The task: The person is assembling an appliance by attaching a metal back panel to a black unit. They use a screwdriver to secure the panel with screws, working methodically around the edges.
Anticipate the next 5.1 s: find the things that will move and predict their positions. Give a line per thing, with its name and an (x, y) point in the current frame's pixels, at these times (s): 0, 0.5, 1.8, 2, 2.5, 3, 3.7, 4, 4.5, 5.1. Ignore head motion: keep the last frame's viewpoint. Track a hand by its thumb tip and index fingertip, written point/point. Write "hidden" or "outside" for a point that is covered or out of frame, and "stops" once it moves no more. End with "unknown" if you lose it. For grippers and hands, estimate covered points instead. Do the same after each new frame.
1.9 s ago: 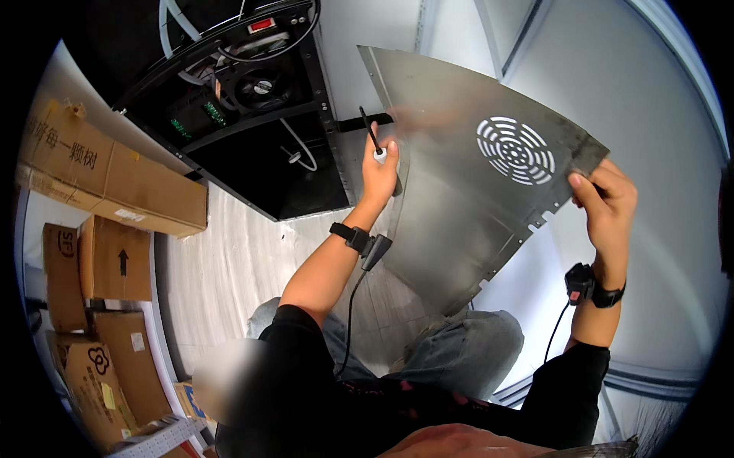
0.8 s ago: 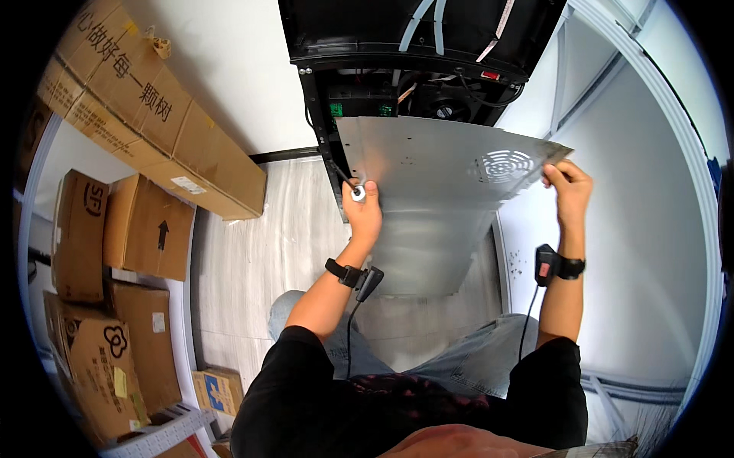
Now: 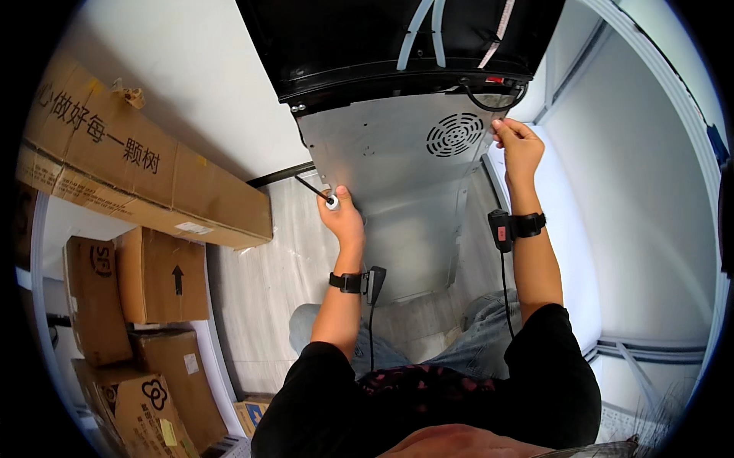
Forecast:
metal back panel with round vent: (407, 189) (401, 185) (402, 175) (401, 176) (403, 177) stops
left hand: (340, 184)/(335, 187) (338, 180)/(337, 185) (328, 174)/(321, 174) (330, 174)/(322, 173) (329, 175)/(324, 176) (331, 174)/(322, 175) (332, 175)/(322, 176) (333, 175)/(324, 176) stops
right hand: (495, 122)/(500, 121) (500, 114)/(503, 113) (500, 118)/(503, 115) (501, 118)/(504, 115) (502, 119)/(505, 115) (504, 118)/(507, 115) (502, 115)/(504, 112) (503, 114)/(508, 114) (501, 112)/(507, 110) (502, 115)/(508, 107)

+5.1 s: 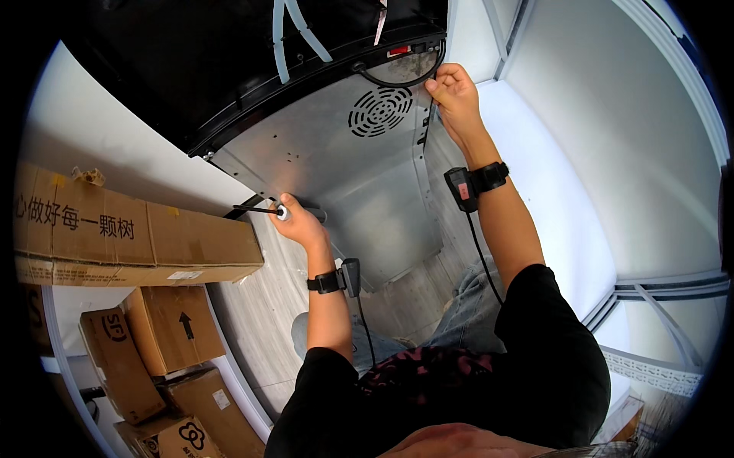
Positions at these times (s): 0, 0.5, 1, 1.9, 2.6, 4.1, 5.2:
gray and white screwdriver: (282, 212) (284, 211) (287, 236) (376, 212) (501, 182) (542, 169) (440, 229)
left hand: (282, 193)/(280, 197) (288, 194)/(285, 195) (289, 217)/(285, 220) (383, 203)/(386, 208) (496, 161)/(516, 176) (491, 193)/(492, 195) (365, 216)/(372, 215)
right hand: (427, 81)/(432, 69) (427, 80)/(428, 66) (428, 79)/(432, 66) (430, 90)/(431, 79) (499, 200)/(500, 188) (544, 183)/(541, 182) (464, 238)/(451, 223)

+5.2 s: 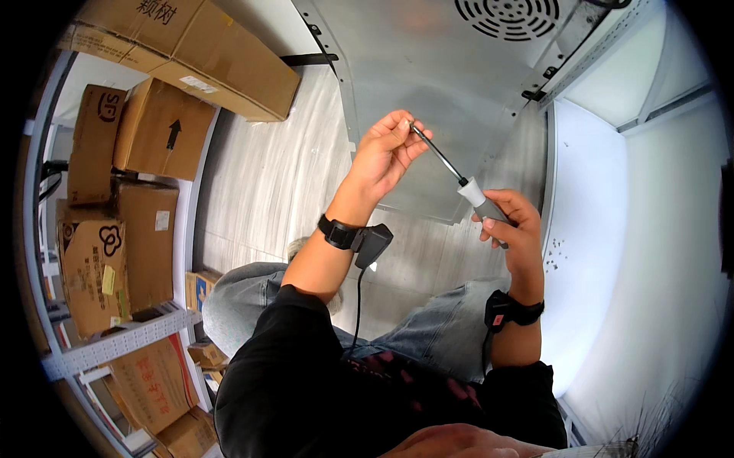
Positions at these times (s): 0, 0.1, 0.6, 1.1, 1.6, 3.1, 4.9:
metal back panel with round vent: (442, 80) (442, 80) (442, 80) (442, 80) (433, 89) (433, 94) (438, 86)
gray and white screwdriver: (470, 191) (460, 187) (395, 142) (377, 107) outside outside (342, 79)
small metal screw: (411, 124) (400, 120) (339, 51) (367, 10) hidden hidden outside
left hand: (404, 117)/(412, 121) (395, 112)/(401, 115) (335, 48)/(348, 51) (329, 9)/(351, 16) (360, 94)/(359, 98) (361, 80)/(355, 89) (360, 75)/(352, 79)
right hand: (487, 220)/(486, 194) (479, 215)/(475, 191) (393, 175)/(401, 157) (363, 130)/(372, 121) outside outside (328, 110)/(353, 87)

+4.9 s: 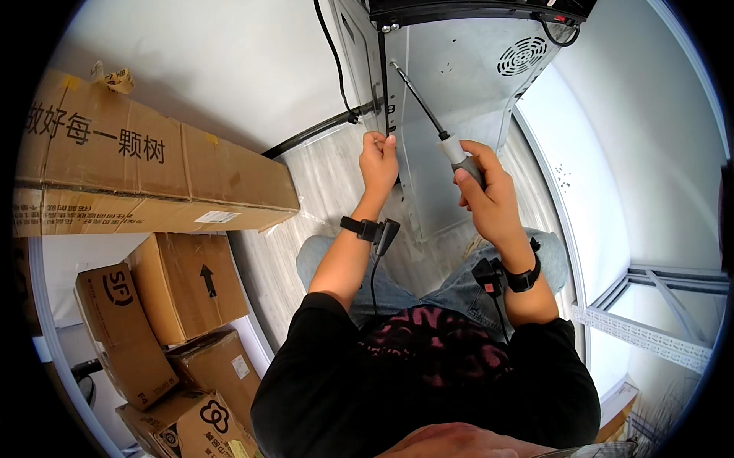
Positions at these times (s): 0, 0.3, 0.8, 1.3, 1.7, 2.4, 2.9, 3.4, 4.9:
gray and white screwdriver: (451, 147) (451, 148) (458, 138) (449, 134) (450, 133) (447, 128) (453, 129) (449, 131) (551, 136)
small metal screw: (393, 64) (393, 64) (390, 64) (387, 65) (386, 67) (381, 67) (382, 67) (385, 68) (504, 91)
left hand: (392, 135)/(383, 142) (392, 136)/(384, 141) (393, 135)/(385, 141) (395, 135)/(385, 139) (394, 137)/(383, 141) (413, 81)/(438, 88) (415, 74)/(434, 88) (390, 74)/(378, 72) (368, 85)/(357, 96)
right hand: (459, 173)/(460, 149) (459, 173)/(461, 151) (483, 183)/(495, 147) (468, 202)/(512, 175) (474, 205)/(519, 171) (464, 204)/(509, 175) (466, 197)/(519, 171) (474, 197)/(518, 163) (582, 161)/(580, 156)

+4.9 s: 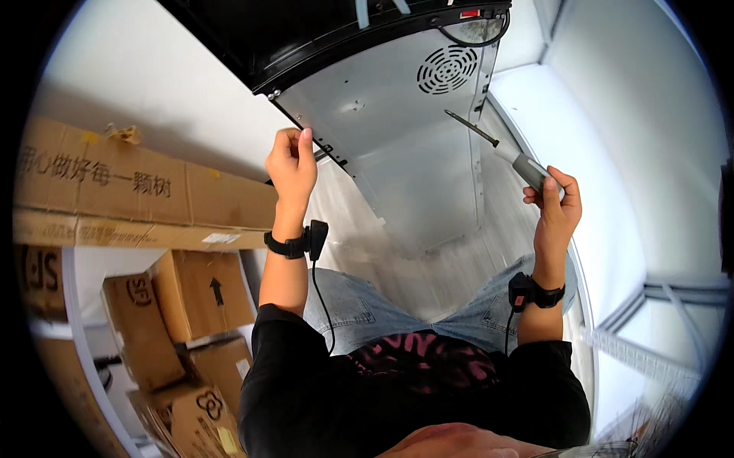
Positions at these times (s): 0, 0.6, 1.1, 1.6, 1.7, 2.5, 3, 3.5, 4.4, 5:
gray and white screwdriver: (507, 152) (547, 112) (536, 113) (532, 110) (533, 109) (526, 106) (527, 103) (531, 103) (525, 106) (523, 108)
small metal screw: (446, 111) (501, 67) (483, 58) (479, 56) (479, 55) (508, 44) (516, 42) (510, 42) stops
left hand: (308, 131)/(303, 141) (479, 75)/(486, 84) (488, 61)/(500, 72) (482, 59)/(497, 71) (483, 60)/(497, 71) (474, 57)/(488, 65) (485, 65)/(499, 73) (493, 62)/(505, 70) (476, 60)/(495, 66) (467, 55)/(487, 59)
right hand: (546, 176)/(547, 170) (575, 146)/(583, 136) (558, 158)/(573, 148) (553, 156)/(570, 144) (554, 155)/(572, 142) (545, 167)/(574, 123) (544, 164)/(580, 124) (547, 164)/(570, 129) (539, 168)/(558, 122) (545, 162)/(558, 129)

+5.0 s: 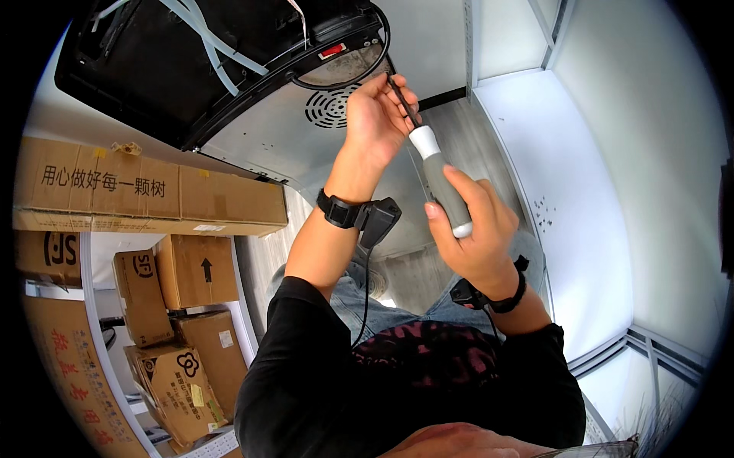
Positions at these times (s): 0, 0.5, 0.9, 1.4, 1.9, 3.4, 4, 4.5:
gray and white screwdriver: (425, 142) (460, 160) (484, 185) (564, 219) (566, 228) (478, 200) (458, 200) (461, 180)
small metal screw: hidden hidden hidden hidden (528, 200) (431, 174) (410, 166) (416, 115)
left hand: (384, 77)/(400, 81) (389, 87)/(416, 88) (463, 125)/(474, 121) (528, 199)/(530, 193) (527, 201)/(530, 197) (426, 171)/(432, 173) (405, 162)/(411, 166) (408, 114)/(418, 114)
right hand: (431, 212)/(452, 174) (495, 204)/(500, 183) (494, 207)/(493, 199) (561, 230)/(560, 232) (563, 239)/(563, 240) (489, 213)/(486, 195) (473, 216)/(478, 202) (465, 214)/(478, 196)

